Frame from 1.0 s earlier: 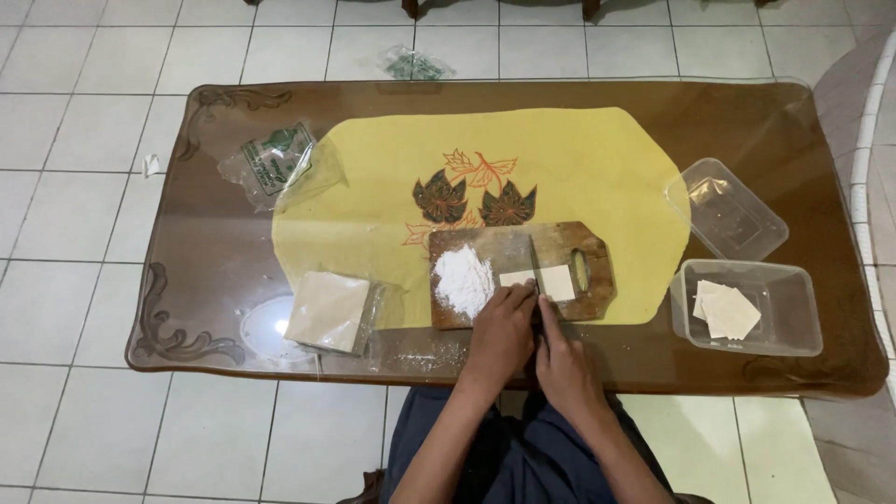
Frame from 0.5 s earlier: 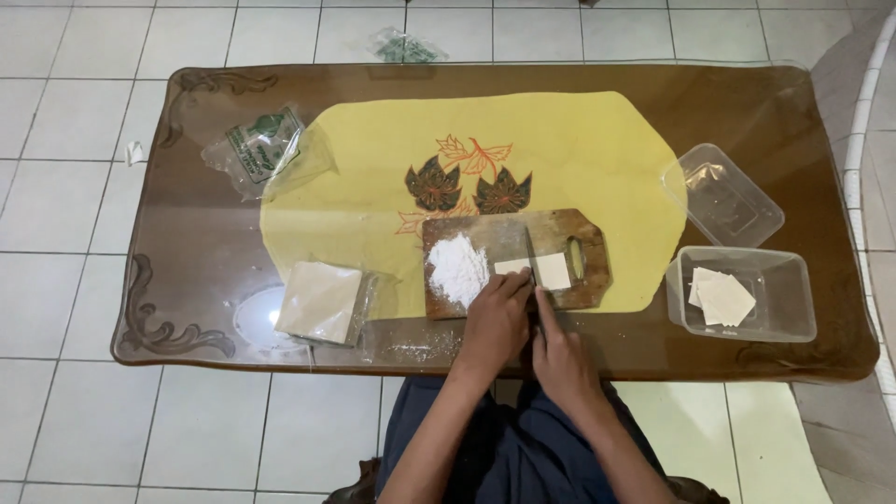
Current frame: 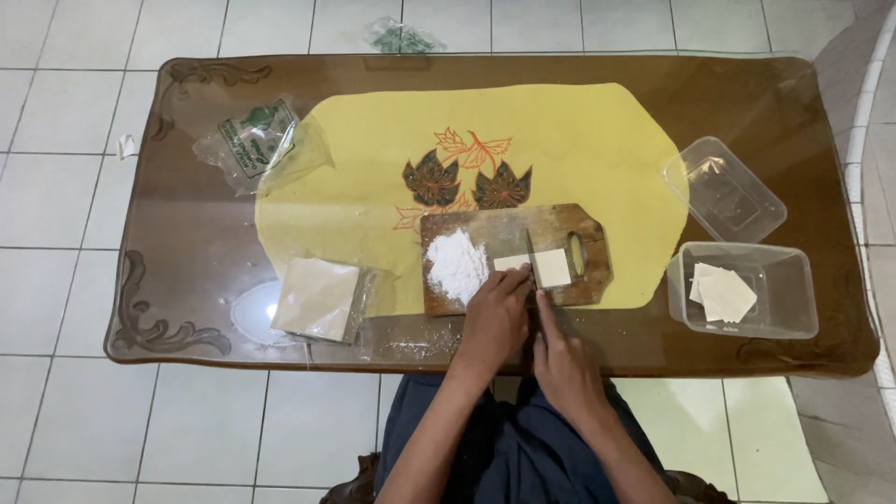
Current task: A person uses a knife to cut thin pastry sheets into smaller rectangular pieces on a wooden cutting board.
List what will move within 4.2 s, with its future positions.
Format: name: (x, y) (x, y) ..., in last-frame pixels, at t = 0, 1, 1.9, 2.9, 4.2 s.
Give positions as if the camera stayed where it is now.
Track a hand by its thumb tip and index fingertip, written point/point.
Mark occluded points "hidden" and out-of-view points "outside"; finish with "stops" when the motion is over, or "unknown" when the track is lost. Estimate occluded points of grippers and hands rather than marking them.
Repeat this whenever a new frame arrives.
kitchen knife with black handle: (536, 279) (535, 277) (538, 291) (535, 279) (556, 298)
left hand: (518, 306)/(532, 277) (520, 298)/(528, 269) (519, 297)/(527, 276) (520, 304)/(530, 282) (504, 284)/(513, 254)
right hand: (541, 340)/(542, 288) (537, 337)/(540, 287) (538, 352)/(544, 304) (538, 338)/(536, 292) (557, 355)/(563, 307)

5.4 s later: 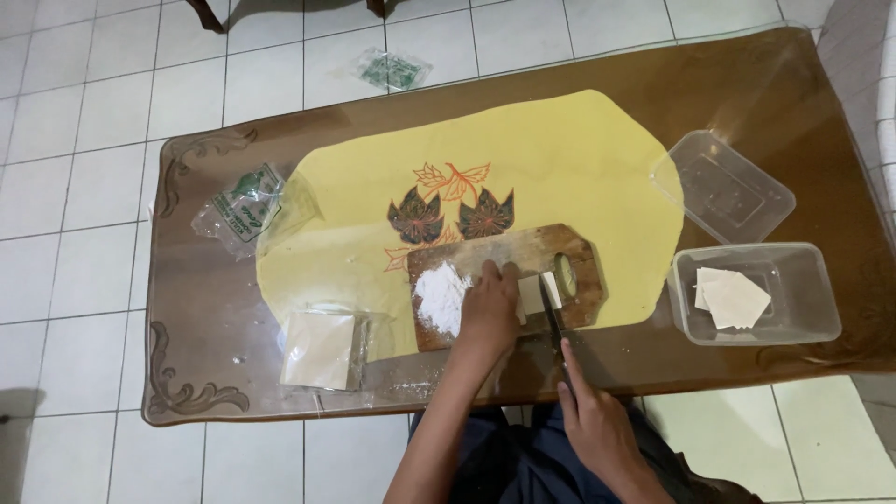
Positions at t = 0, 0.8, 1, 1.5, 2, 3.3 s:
kitchen knife with black handle: (556, 330) (592, 339) (588, 331) (595, 325) (574, 328) (666, 294)
small rectangular pastry piece: (540, 293) (549, 292) (549, 292) (541, 305) (541, 297) (598, 342)
left hand: (495, 322)/(512, 282) (530, 313)/(548, 260) (539, 319)/(554, 274) (532, 306)/(537, 309) (522, 316)/(532, 312) (592, 350)/(577, 334)
right hand: (561, 389)/(565, 338) (596, 393)/(606, 346) (592, 388)/(602, 341) (592, 380)/(605, 342) (577, 385)/(586, 348) (617, 353)/(644, 328)

